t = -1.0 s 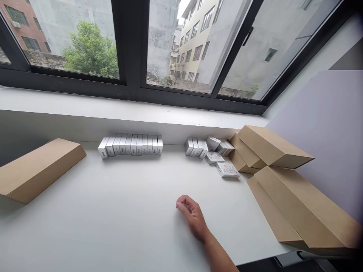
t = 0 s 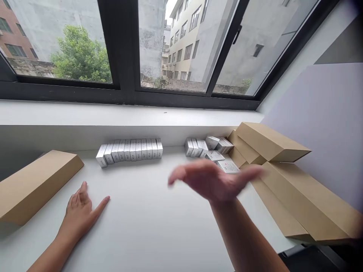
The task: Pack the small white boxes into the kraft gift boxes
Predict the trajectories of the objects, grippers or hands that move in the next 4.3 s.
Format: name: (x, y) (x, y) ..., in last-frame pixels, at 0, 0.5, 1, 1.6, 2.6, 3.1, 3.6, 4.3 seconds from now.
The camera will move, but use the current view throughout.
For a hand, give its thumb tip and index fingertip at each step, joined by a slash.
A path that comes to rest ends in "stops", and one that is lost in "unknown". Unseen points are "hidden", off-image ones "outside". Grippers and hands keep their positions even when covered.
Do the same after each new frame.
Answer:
row of small white boxes: (130, 150) (131, 148) (137, 148) (160, 152) stops
small white box: (159, 147) (159, 148) (165, 147) (183, 159) (148, 208) (150, 211) (136, 186) (125, 178)
kraft gift box: (311, 198) (311, 198) (311, 198) (311, 198) (311, 198) (262, 204) (223, 208) (184, 221)
small white box: (101, 156) (102, 151) (110, 150) (139, 156) stops
pair of small white boxes: (112, 153) (112, 150) (119, 151) (148, 154) stops
left hand: (106, 196)/(84, 182) (121, 160)/(98, 153) (124, 164)/(110, 155) (129, 168)/(122, 157) (130, 167)/(121, 174) (150, 224)/(156, 193) (138, 196)/(134, 178) (151, 193)/(154, 197)

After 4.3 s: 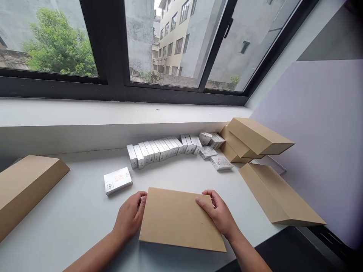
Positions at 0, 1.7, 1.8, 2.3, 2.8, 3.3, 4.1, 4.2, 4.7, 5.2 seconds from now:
small white box: (118, 181) (118, 181) (118, 181) (118, 181) (118, 179) (96, 174) (100, 187) (100, 190) (82, 201) (90, 191)
kraft gift box: (180, 220) (194, 228) (193, 226) (188, 225) stops
small white box: (132, 156) (132, 156) (132, 156) (132, 156) (130, 156) (119, 156) (113, 164) (114, 163) (98, 194) (105, 185)
left hand: (146, 196)/(149, 199) outside/(165, 239) outside/(161, 231) outside (123, 187)/(111, 172) (109, 176)/(86, 172) (100, 178)/(98, 167) (96, 176)/(106, 169) (85, 175)/(116, 178) (109, 179)/(116, 177)

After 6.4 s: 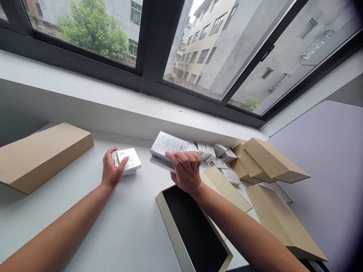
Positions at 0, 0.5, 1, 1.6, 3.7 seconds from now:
small white box: (127, 167) (143, 178) (143, 178) (143, 178) (203, 233)
kraft gift box: (199, 219) (199, 219) (199, 219) (199, 219) (204, 232)
small white box: (128, 159) (138, 163) (138, 163) (138, 163) (202, 222)
pair of small white boxes: (168, 152) (195, 190) (180, 194) (190, 179) (234, 258)
left hand: (129, 159)/(119, 149) (146, 174)/(137, 153) (170, 177)/(179, 174) (184, 180)/(192, 183) (178, 222)/(214, 208)
right hand: (174, 164)/(162, 153) (201, 200)/(211, 180) (199, 210)/(205, 196) (201, 208)/(215, 207) (233, 197)/(246, 194)

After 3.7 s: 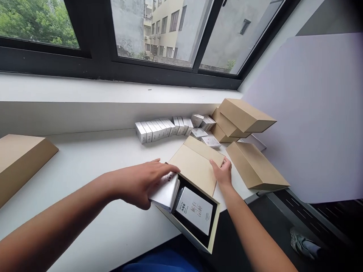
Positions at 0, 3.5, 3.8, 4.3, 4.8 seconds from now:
kraft gift box: (192, 196) (1, 159) stops
pair of small white boxes: (143, 132) (143, 132) (128, 133) (121, 128) (115, 128)
pair of small white boxes: (154, 130) (151, 127) (142, 129) (135, 126) (132, 127)
right hand: (211, 160)/(223, 154) (143, 141)/(147, 129) (142, 142)/(148, 127) (134, 139)/(140, 126) (128, 139)/(137, 124)

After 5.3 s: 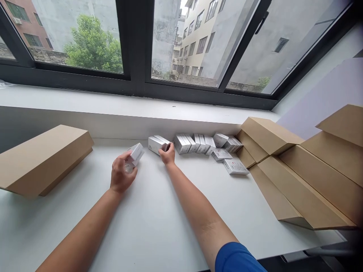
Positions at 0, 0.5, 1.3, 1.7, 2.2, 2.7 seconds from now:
pair of small white boxes: (133, 157) (146, 167) (135, 159) stops
pair of small white boxes: (159, 145) (178, 179) (178, 185) (183, 186) (176, 188) (176, 182)
left hand: (135, 167)/(131, 154) (147, 176)/(140, 165) (139, 167)/(125, 161) stops
right hand: (161, 151)/(165, 147) (187, 188)/(184, 178) (179, 197)/(186, 172) (188, 197)/(197, 172) (175, 210)/(175, 186) (179, 198)/(183, 170)

